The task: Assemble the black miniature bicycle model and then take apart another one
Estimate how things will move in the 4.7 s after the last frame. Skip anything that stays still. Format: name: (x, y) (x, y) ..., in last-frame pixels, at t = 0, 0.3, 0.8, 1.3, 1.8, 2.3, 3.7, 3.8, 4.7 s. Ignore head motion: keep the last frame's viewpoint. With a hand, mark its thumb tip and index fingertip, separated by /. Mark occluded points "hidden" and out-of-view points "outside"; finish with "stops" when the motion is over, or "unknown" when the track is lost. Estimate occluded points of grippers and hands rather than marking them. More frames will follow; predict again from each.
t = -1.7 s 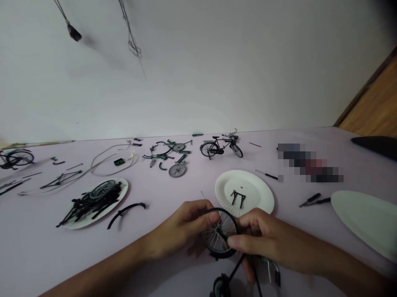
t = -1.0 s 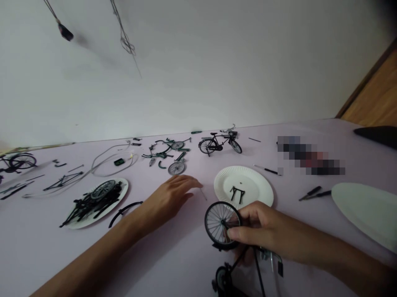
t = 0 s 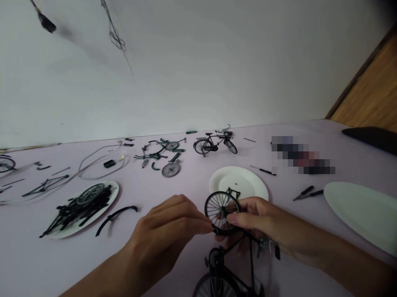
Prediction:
black miniature bicycle model: (234, 250) (234, 250) (233, 248) (234, 251) (236, 248) (237, 250) outside outside outside
left hand: (193, 227)/(218, 232) (193, 231)/(216, 228) (194, 242)/(212, 238) (190, 246)/(210, 244) (188, 232)/(211, 233) (193, 237)/(213, 234) (208, 204)/(212, 199) (219, 199)/(221, 196) (228, 184)/(233, 185)
right hand: (226, 215)/(218, 225) (225, 214)/(218, 225) (227, 211)/(220, 220) (227, 212)/(218, 220) (229, 209)/(220, 220) (229, 209)/(222, 221) (234, 275)/(227, 281) (239, 286)/(230, 291) (257, 288)/(245, 295)

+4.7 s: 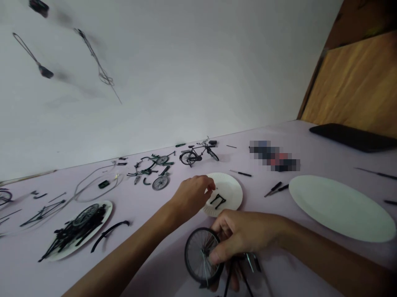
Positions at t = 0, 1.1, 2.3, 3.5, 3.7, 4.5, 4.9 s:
black miniature bicycle model: (227, 276) (217, 273) (221, 267) (224, 273) (222, 274) (209, 281) (203, 274)
left hand: (208, 189)/(213, 189) (191, 225)/(187, 222) (185, 234)/(200, 241) (201, 241)/(205, 242) (200, 239)/(204, 237) (196, 239)/(194, 239) (188, 224)/(193, 212)
right hand: (213, 266)/(209, 275) (205, 256)/(199, 265) (205, 246)/(203, 253) (211, 252)/(210, 255) (209, 249)/(206, 253) (198, 246)/(200, 244) (195, 239)/(197, 237)

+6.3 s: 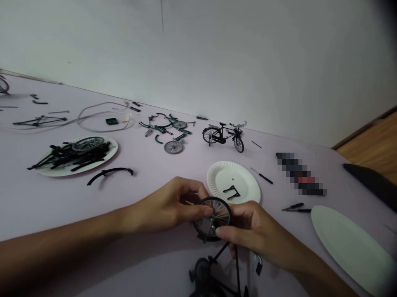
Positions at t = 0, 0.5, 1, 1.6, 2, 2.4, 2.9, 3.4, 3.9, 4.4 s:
black miniature bicycle model: (220, 262) (221, 262) (221, 262) (220, 261) (221, 265) (224, 253) (174, 162) (209, 214) (206, 228) (206, 231)
left hand: (216, 209)/(211, 211) (217, 210)/(211, 212) (217, 209)/(211, 213) (221, 230)/(221, 207) (219, 222)/(220, 215) (221, 211)/(219, 210) (167, 164)/(174, 150) (202, 234)/(222, 242) (196, 186)/(205, 188) (194, 174)/(199, 178)
right hand: (217, 232)/(216, 234) (218, 234)/(218, 237) (217, 233)/(215, 233) (216, 229)/(213, 231) (215, 230)/(211, 232) (234, 214)/(225, 210) (311, 173)/(282, 183) (241, 196)/(232, 215) (226, 241)/(212, 226) (224, 250)/(216, 241)

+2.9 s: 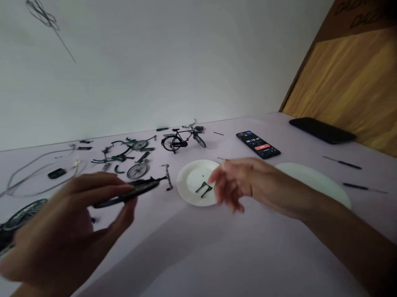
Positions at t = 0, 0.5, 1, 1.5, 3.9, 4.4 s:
black miniature bicycle model: (127, 191) (176, 225) (178, 240) (181, 242) stops
small round paper plate: (202, 182) (202, 182) (202, 182) (202, 182) (185, 182) (186, 182)
left hand: (113, 199)/(113, 182) (166, 252)/(190, 247) (154, 206)/(162, 203) (153, 193)/(159, 194) (166, 186)/(173, 184) (171, 179)/(173, 184)
right hand: (228, 153)/(216, 170) (193, 196)/(190, 218) (189, 246)/(179, 237) (191, 255)/(191, 247) (263, 183)/(256, 178) (212, 190)/(204, 188)

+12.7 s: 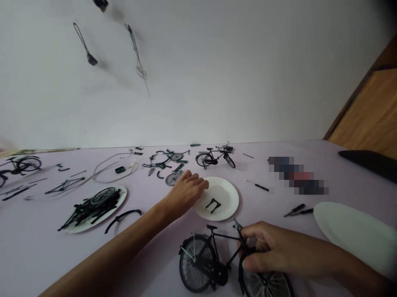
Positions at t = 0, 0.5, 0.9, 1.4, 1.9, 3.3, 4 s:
black miniature bicycle model: (228, 266) (225, 260) (226, 262) (226, 261) (226, 262) (227, 278) (232, 295)
left hand: (202, 187)/(204, 190) (171, 187)/(171, 189) (181, 195)/(180, 194) (190, 203)/(185, 202) (193, 205)/(186, 203) (221, 227)/(225, 219) (232, 249)/(227, 247)
right hand: (244, 272)/(234, 262) (243, 264)/(233, 255) (243, 262)/(229, 249) (242, 264)/(233, 256) (243, 267)/(236, 258) (247, 273)/(233, 270) (249, 288)/outside

